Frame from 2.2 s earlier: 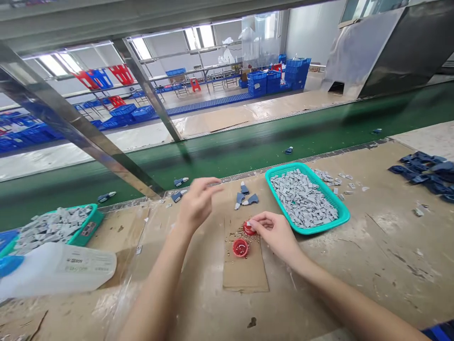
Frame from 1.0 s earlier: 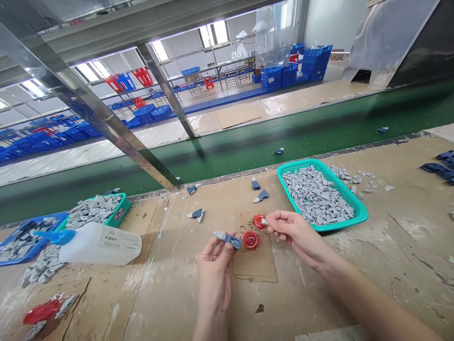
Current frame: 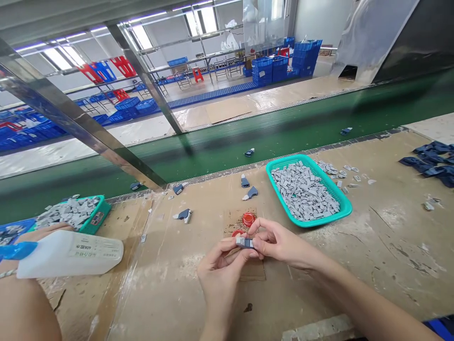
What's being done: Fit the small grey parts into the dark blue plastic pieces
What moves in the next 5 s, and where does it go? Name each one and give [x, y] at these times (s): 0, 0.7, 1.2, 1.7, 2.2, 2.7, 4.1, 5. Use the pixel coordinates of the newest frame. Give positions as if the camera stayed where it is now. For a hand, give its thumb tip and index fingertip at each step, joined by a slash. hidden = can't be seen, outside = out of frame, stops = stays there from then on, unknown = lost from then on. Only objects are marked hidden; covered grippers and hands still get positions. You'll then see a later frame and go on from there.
dark blue plastic piece with grey tip: [245, 242] [215, 176] [207, 164] [200, 154] hidden hidden hidden hidden
dark blue plastic piece with grey tip: [250, 152] [250, 152] [250, 152] [228, 136] [176, 240] [173, 267] [192, 264] [233, 254]
small grey plastic part: [251, 243] [216, 180] hidden hidden hidden hidden hidden hidden
small grey plastic part: hidden hidden hidden hidden [264, 224] [247, 219] [245, 227] [249, 247]
left hand: [252, 249]/[244, 245] [219, 175]/[220, 168] unknown
right hand: [249, 241]/[252, 239] [296, 190]/[292, 192] unknown

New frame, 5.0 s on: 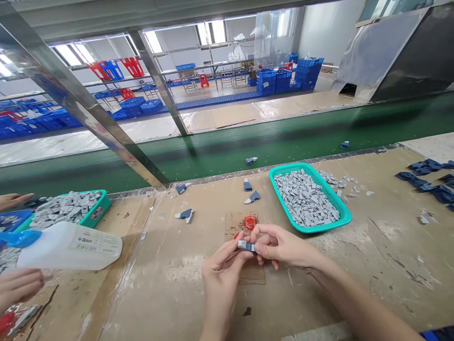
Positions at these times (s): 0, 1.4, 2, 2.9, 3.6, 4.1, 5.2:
dark blue plastic piece with grey tip: [246, 246] hidden [168, 176] [168, 176] [168, 176] hidden hidden
dark blue plastic piece with grey tip: [250, 160] [224, 160] [200, 218] [217, 246] [242, 240] [251, 233] [190, 166]
dark blue plastic piece with grey tip: [345, 144] [345, 144] [345, 144] [345, 144] [345, 144] [345, 144] [246, 156]
small grey plastic part: hidden hidden [256, 220] [249, 221] [251, 240] [255, 239] hidden
left hand: [251, 250]/[247, 239] [225, 162]/[222, 158] [208, 223]/[203, 214] [225, 249]/[217, 243] [248, 245]/[240, 237] [258, 243]/[249, 224] [250, 156]/[246, 153]
right hand: [252, 249]/[254, 246] [292, 190]/[294, 192] [257, 218]/[257, 222] [249, 219]/[254, 224] [250, 238]/[257, 241] [262, 224]/[266, 228] [301, 177]/[295, 184]

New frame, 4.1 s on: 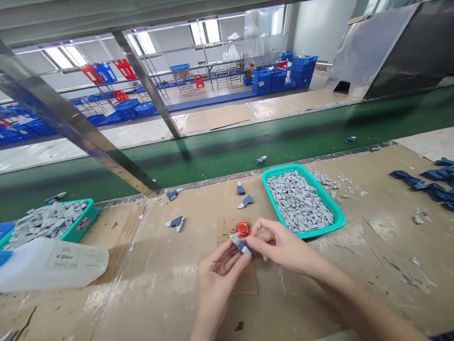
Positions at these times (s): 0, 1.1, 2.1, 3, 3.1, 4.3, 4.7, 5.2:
dark blue plastic piece with grey tip: [240, 245] [179, 173] [179, 173] [179, 173] [179, 173] [179, 173] hidden hidden
dark blue plastic piece with grey tip: [262, 159] [239, 159] hidden hidden hidden [207, 264] [226, 257] [238, 256]
small grey plastic part: hidden hidden hidden hidden [289, 189] [240, 231] [236, 252] [242, 259]
left hand: [249, 255]/[240, 233] [243, 159]/[240, 155] unknown
right hand: [253, 235]/[257, 238] [293, 182]/[288, 189] [327, 175]/[325, 171] [299, 190]/[300, 195] [287, 192]/[287, 196] [238, 229]/[245, 233] [237, 250]/[245, 254] [238, 260]/[248, 252]

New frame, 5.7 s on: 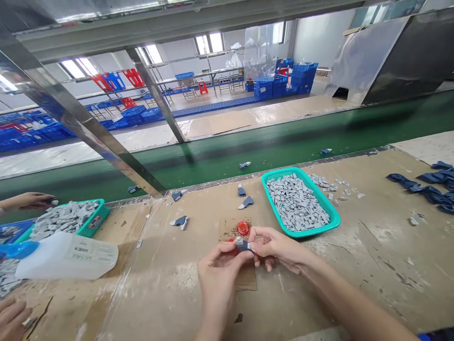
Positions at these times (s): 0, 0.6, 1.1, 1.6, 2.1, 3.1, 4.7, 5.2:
white squeeze bottle with blue nozzle: [65, 257] [65, 257] [65, 257] [65, 257] [46, 267] [195, 209] [115, 236] [125, 240]
dark blue plastic piece with grey tip: [243, 244] [246, 232] [216, 159] [119, 188] stops
dark blue plastic piece with grey tip: [245, 165] [245, 165] [245, 165] [220, 169] [230, 194] stops
small grey plastic part: hidden hidden hidden hidden hidden [286, 216] [243, 228] [244, 226]
left hand: [250, 252]/[238, 250] [248, 242]/[243, 225] [214, 166]/[211, 162] [224, 173]/[221, 170] [106, 236]/outside [196, 215]/[214, 204] [144, 227]/[110, 229] [151, 235]/[115, 233]
right hand: [248, 247]/[252, 248] [250, 234]/[254, 239] [285, 186]/[282, 183] [279, 190]/[281, 189] unknown

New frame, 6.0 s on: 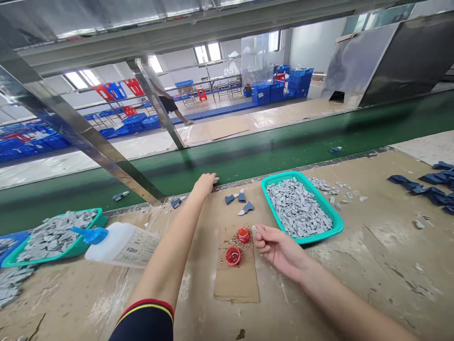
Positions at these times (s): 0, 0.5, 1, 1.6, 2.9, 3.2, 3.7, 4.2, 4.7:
dark blue plastic piece with grey tip: [215, 180] [194, 221] [200, 264] [231, 257] [233, 228] [209, 186] [203, 182] [199, 179] [199, 179]
dark blue plastic piece with grey tip: [336, 149] [336, 149] [336, 149] [336, 149] [336, 149] [336, 149] [336, 149] [284, 132] [150, 279]
small grey plastic part: [254, 229] [250, 235] [247, 233] [242, 250] [235, 233] [212, 189] hidden hidden hidden
left hand: [221, 176]/[219, 172] [197, 225]/[196, 217] [200, 269]/[198, 257] [230, 266]/[222, 254] [236, 233]/[234, 214] [214, 187]/[215, 175] unknown
right hand: [257, 230]/[258, 235] [254, 235]/[254, 239] [248, 233]/[250, 237] [245, 248]/[249, 254] [271, 219]/[268, 224] [289, 203]/[286, 195] [291, 185]/[287, 181] unknown

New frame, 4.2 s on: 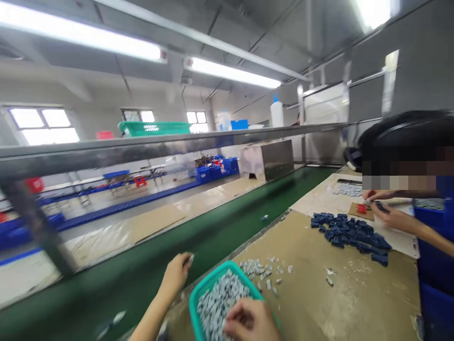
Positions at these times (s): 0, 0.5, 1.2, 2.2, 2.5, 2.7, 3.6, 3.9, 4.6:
dark blue plastic piece with grey tip: [189, 259] hidden hidden hidden hidden outside outside [134, 326] outside

